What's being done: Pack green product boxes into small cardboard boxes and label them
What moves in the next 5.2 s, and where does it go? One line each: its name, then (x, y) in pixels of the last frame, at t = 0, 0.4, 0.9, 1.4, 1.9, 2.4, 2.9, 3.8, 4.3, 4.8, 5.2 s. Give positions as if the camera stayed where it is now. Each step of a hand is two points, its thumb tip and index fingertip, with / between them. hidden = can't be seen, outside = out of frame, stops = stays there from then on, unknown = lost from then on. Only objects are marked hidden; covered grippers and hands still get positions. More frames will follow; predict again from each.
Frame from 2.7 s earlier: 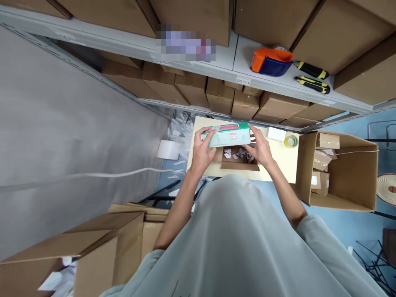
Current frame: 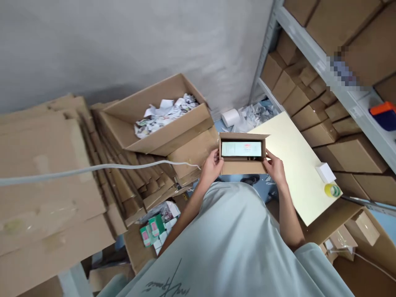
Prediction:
green product box: (241, 149) (191, 154) (183, 151) (182, 149) (175, 147) (168, 151) (168, 151) (168, 151) (168, 151) (177, 153) (215, 148)
small cardboard box: (243, 157) (201, 157) (196, 157) (196, 156) (194, 155) (193, 157) (193, 157) (193, 157) (193, 157) (196, 157) (223, 160)
crumpled paper filler: hidden hidden hidden hidden hidden hidden (153, 124) (183, 150) (191, 153) (196, 154) (226, 157)
left hand: (222, 158)/(221, 148) (176, 170)/(175, 162) (172, 169)/(166, 164) (176, 161)/(178, 155) (165, 152)/(169, 147) (153, 136)/(152, 125) (143, 134)/(141, 123) (170, 158)/(164, 149) (168, 166)/(158, 163) (169, 166)/(163, 157) (200, 156)/(197, 143)
right hand: (265, 159)/(263, 148) (218, 153)/(214, 144) (201, 145)/(205, 142) (201, 144)/(205, 140) (194, 135)/(198, 134) (157, 128)/(156, 120) (164, 120)/(158, 116) (192, 147)/(189, 138) (206, 142)/(209, 130) (213, 147)/(216, 136) (244, 159)/(253, 148)

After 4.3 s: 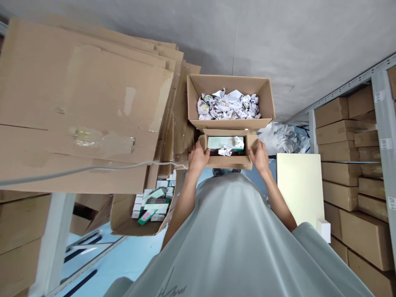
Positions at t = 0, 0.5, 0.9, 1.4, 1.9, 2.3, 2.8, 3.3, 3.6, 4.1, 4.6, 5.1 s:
green product box: (223, 143) (227, 147) (259, 161) (295, 198) (305, 204) (307, 206) (307, 206) (307, 206) (307, 206) (307, 206) hidden hidden
small cardboard box: (227, 152) (231, 154) (252, 171) (285, 201) (295, 205) (305, 208) (304, 207) (304, 207) (313, 212) (308, 209) (313, 212) (311, 210)
crumpled paper filler: (230, 148) (235, 153) (259, 172) (291, 205) (301, 210) (309, 213) (314, 211) (325, 215) stops
left hand: (207, 149)/(199, 140) (210, 151)/(208, 139) (239, 158)/(241, 145) (282, 186)/(286, 179) (297, 191)/(301, 187) (308, 203)/(310, 200) (311, 204)/(311, 201) (304, 187)/(304, 181) (311, 206)/(314, 202) (293, 207)/(305, 206) (312, 203)/(321, 203) (310, 200)/(306, 200)
right hand: (249, 148)/(256, 139) (253, 157)/(259, 147) (275, 184)/(285, 178) (297, 222)/(304, 222) (302, 223)/(306, 225) (309, 223)/(312, 221) (306, 214)/(309, 211) (314, 234)/(314, 237) (315, 224)/(317, 223) (300, 218)/(309, 215) (309, 219)/(319, 222) (308, 220)/(306, 219)

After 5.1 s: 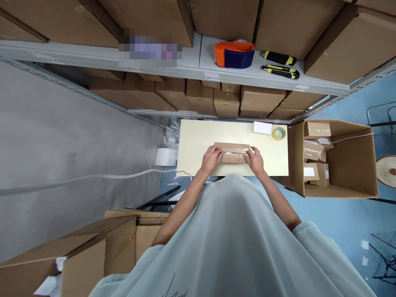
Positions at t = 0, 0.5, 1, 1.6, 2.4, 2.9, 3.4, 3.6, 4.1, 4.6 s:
orange and blue tape dispenser: (234, 54) (234, 54) (234, 54) (234, 54) (234, 54) (234, 54) (234, 54) (234, 54) (228, 53) (235, 127)
left hand: (222, 152)/(224, 154) (220, 151)/(222, 153) (220, 150)/(223, 152) (221, 150)/(222, 153) (218, 151)/(221, 154) (222, 152)/(224, 150) (229, 145)/(231, 147) (222, 104)/(228, 102) (216, 82)/(217, 68) (216, 126)/(219, 120)
right hand: (244, 155)/(245, 153) (244, 154)/(245, 153) (244, 153)/(244, 152) (244, 154)/(244, 152) (244, 155)/(245, 152) (244, 155)/(244, 153) (244, 143)/(244, 141) (242, 92)/(245, 85) (225, 64)/(236, 56) (234, 138)/(240, 131)

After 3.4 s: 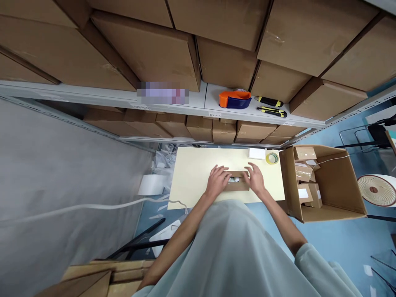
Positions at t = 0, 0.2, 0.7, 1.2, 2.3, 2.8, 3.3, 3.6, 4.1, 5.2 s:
orange and blue tape dispenser: (235, 100) (235, 100) (230, 98) (238, 158) (237, 183) (245, 191) (237, 180) (233, 178) (235, 173) (232, 179)
left hand: (230, 174)/(231, 175) (225, 138)/(230, 136) (220, 120)/(221, 109) (223, 160)/(224, 154) (220, 182)/(221, 183) (219, 187)/(217, 189) (212, 180)/(208, 182) (209, 180)/(207, 182) (209, 177)/(207, 181) (210, 181)/(208, 182)
right hand: (244, 171)/(244, 168) (243, 128)/(244, 121) (227, 105)/(236, 99) (236, 168)/(241, 161) (236, 193)/(241, 183) (247, 199)/(252, 195) (235, 188)/(247, 185) (231, 186)/(243, 181) (234, 180)/(244, 177) (229, 188)/(240, 183)

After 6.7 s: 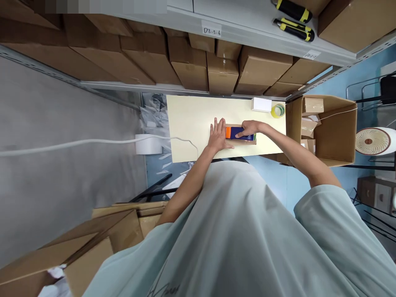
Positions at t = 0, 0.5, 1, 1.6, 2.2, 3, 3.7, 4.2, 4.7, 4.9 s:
small cardboard box: (238, 136) (242, 134) (241, 133) (241, 132) (245, 129) (244, 130) (241, 130) (241, 132) stops
orange and blue tape dispenser: (239, 133) (262, 131) (278, 130) (263, 133) (270, 129) (238, 1) (244, 14) stops
left hand: (236, 148)/(224, 119) (235, 146)/(224, 121) (236, 145)/(222, 121) (255, 142)/(250, 122) (263, 133)/(254, 114) (251, 12)/outside (245, 139)/(243, 127) (235, 139)/(225, 127) (234, 131)/(222, 131) (227, 129)/(224, 130)
right hand: (234, 142)/(244, 137) (257, 140)/(265, 136) (273, 137)/(280, 136) (265, 138)/(264, 137) (269, 133)/(271, 131) (237, 11)/outside (246, 137)/(242, 127) (249, 138)/(253, 126) unknown

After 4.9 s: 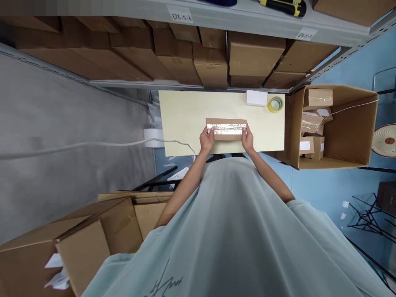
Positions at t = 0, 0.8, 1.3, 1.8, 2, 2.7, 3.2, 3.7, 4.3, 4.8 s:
white label sheet: (257, 98) (257, 98) (257, 98) (257, 98) (257, 98) (257, 98) (256, 98) (256, 98) (256, 96) (235, 94)
left hand: (213, 124)/(213, 125) (220, 135)/(207, 122) (212, 123)/(211, 123) (214, 121)/(209, 119) (224, 132)/(219, 120) (245, 113)/(240, 99) (253, 106)/(256, 104) (253, 106)/(255, 107) (256, 98)/(257, 100) (230, 95)/(228, 96)
right hand: (245, 126)/(246, 121) (239, 131)/(247, 121) (240, 121)/(243, 120) (241, 120)/(244, 119) (236, 130)/(242, 119) (258, 115)/(260, 106) (263, 104)/(256, 100) (260, 103)/(256, 103) (262, 95)/(259, 92) (245, 103)/(247, 102)

